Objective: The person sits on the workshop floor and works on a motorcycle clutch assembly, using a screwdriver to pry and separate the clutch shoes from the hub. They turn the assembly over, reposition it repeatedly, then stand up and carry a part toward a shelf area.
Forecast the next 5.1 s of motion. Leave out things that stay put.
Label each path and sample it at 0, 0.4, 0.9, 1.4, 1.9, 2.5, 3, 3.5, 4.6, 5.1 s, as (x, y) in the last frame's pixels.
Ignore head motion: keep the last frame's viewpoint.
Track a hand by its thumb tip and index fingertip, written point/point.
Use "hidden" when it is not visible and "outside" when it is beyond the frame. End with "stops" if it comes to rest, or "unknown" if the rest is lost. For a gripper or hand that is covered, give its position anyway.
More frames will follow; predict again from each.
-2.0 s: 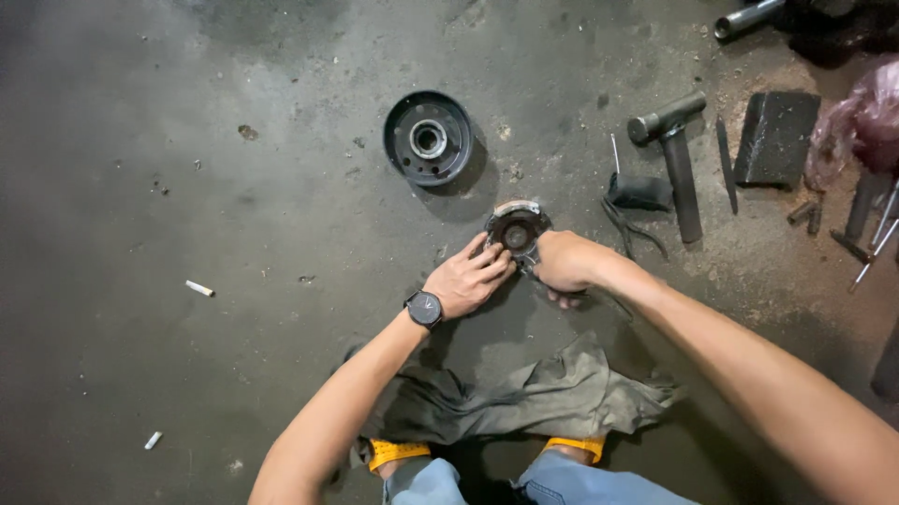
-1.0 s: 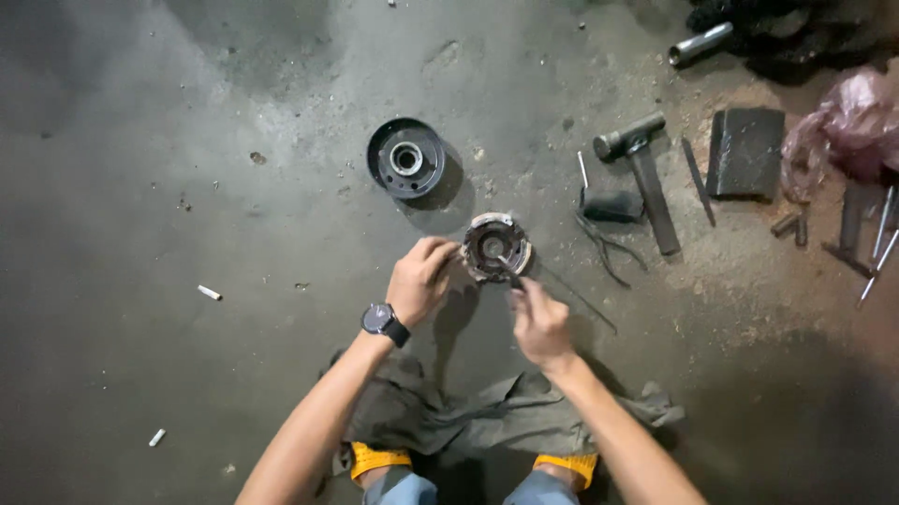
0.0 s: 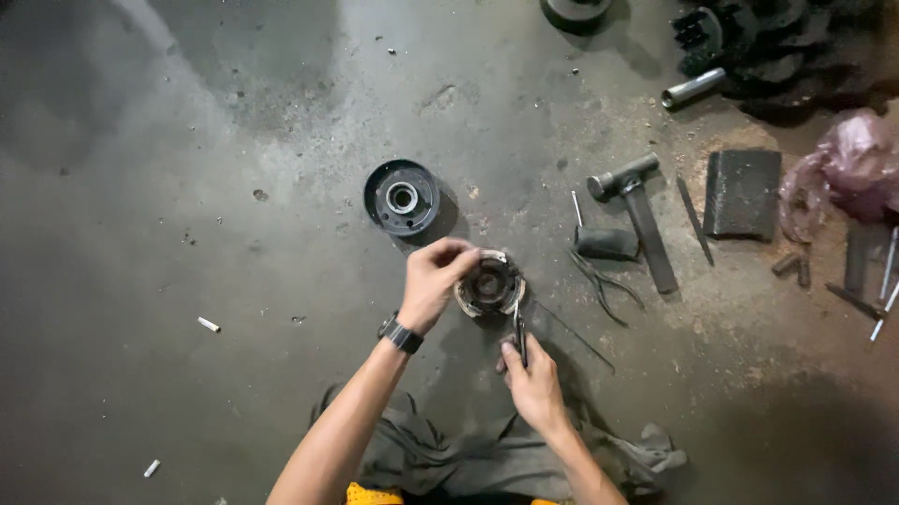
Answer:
three-shoe clutch assembly: (489, 283) (489, 283) (489, 283) (489, 283) (489, 283) (511, 284) (510, 283) (510, 283) (499, 280) (499, 280)
metal pliers: (520, 334) (487, 302) (486, 304) (485, 302) (541, 318) (572, 345) (529, 331) (525, 323) stops
left hand: (476, 259)/(474, 259) (449, 285)/(454, 275) (468, 297)/(462, 289) (469, 299)/(464, 289) (433, 300)/(433, 288) (486, 322)/(517, 257) (502, 319)/(510, 241) (502, 321)/(508, 245) (439, 281)/(433, 279) (478, 327)/(476, 318)
right hand: (508, 345)/(509, 351) (489, 309)/(488, 320) (483, 312)/(493, 325) (486, 309)/(492, 320) (544, 314)/(533, 327) (573, 355)/(568, 366) (528, 342)/(538, 357) (519, 332)/(525, 338) stops

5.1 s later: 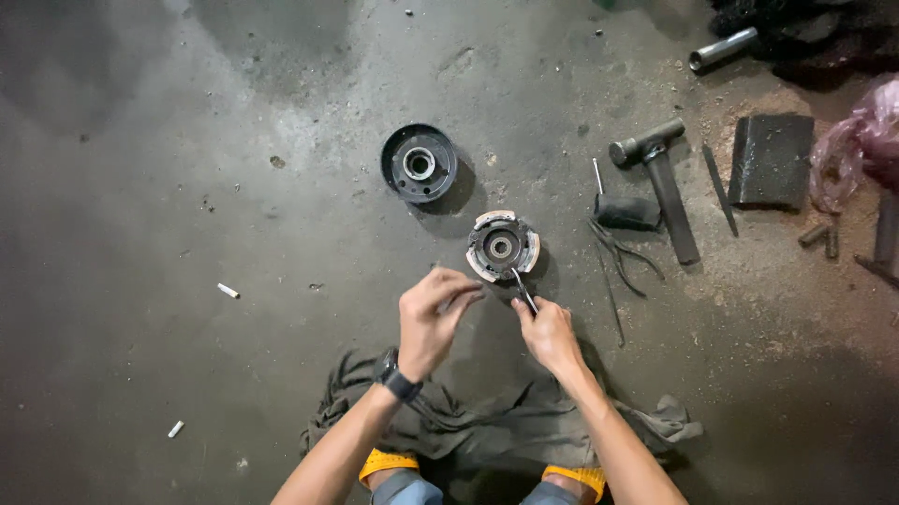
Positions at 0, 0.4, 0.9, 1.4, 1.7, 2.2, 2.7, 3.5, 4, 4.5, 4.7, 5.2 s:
three-shoe clutch assembly: (501, 247) (501, 247) (501, 247) (503, 247) (501, 247) (502, 245) (513, 246) (515, 249) (515, 248) (511, 247) (508, 254) (499, 270)
metal pliers: (525, 292) (523, 294) (524, 296) (523, 294) (521, 294) (520, 291) (554, 304) (551, 297) (534, 282) (540, 285) (541, 286) (591, 270)
left hand: (475, 295)/(473, 285) (485, 380)/(494, 376) (485, 290)/(481, 280) (499, 270)/(498, 265) (500, 272)/(495, 268) (497, 283)/(496, 263) (488, 292)/(504, 273) (498, 297)/(514, 278) (499, 300)/(515, 276) (486, 292)/(497, 271) (482, 290)/(481, 261) (518, 294)/(478, 236)
right hand: (516, 299)/(529, 315) (515, 304)/(526, 310) (515, 306)/(525, 314) (515, 308)/(526, 315) (514, 307)/(526, 314) (515, 300)/(523, 312) (548, 287)/(546, 295) (542, 284)/(546, 297) (536, 286)/(552, 307) (536, 296)/(550, 310) (544, 292)/(543, 293) (588, 289)/(592, 284)

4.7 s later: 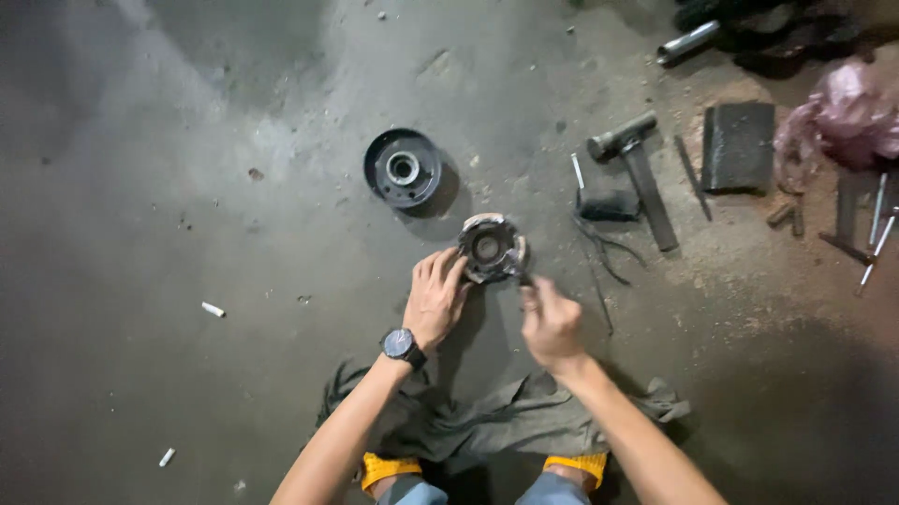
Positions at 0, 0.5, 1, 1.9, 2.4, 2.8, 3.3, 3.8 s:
three-shoe clutch assembly: (490, 248) (483, 266) stops
metal pliers: (525, 278) (573, 258) (734, 177) stops
curved-handle needle-nose pliers: (605, 245) (605, 245) (605, 245) (605, 245) (604, 253) (729, 165) (711, 173) (711, 173)
metal hammer: (641, 180) (641, 180) (653, 182) (640, 159) stops
small black block: (608, 205) (608, 205) (608, 205) (618, 173) (684, 165) stops
left hand: (467, 286)/(464, 257) (503, 287)/(459, 233) (487, 291)/(469, 232) (478, 290)/(467, 233) (485, 292)/(469, 231) (487, 289)/(470, 230) (485, 283)/(469, 227) (498, 300)/(462, 225)
right hand: (529, 284)/(528, 285) (571, 277)/(575, 272) (644, 208)/(664, 207) (614, 177)/(615, 176) (616, 273)/(625, 259) (709, 191)/(731, 187) (633, 274)/(640, 277) (489, 375)/(502, 360)

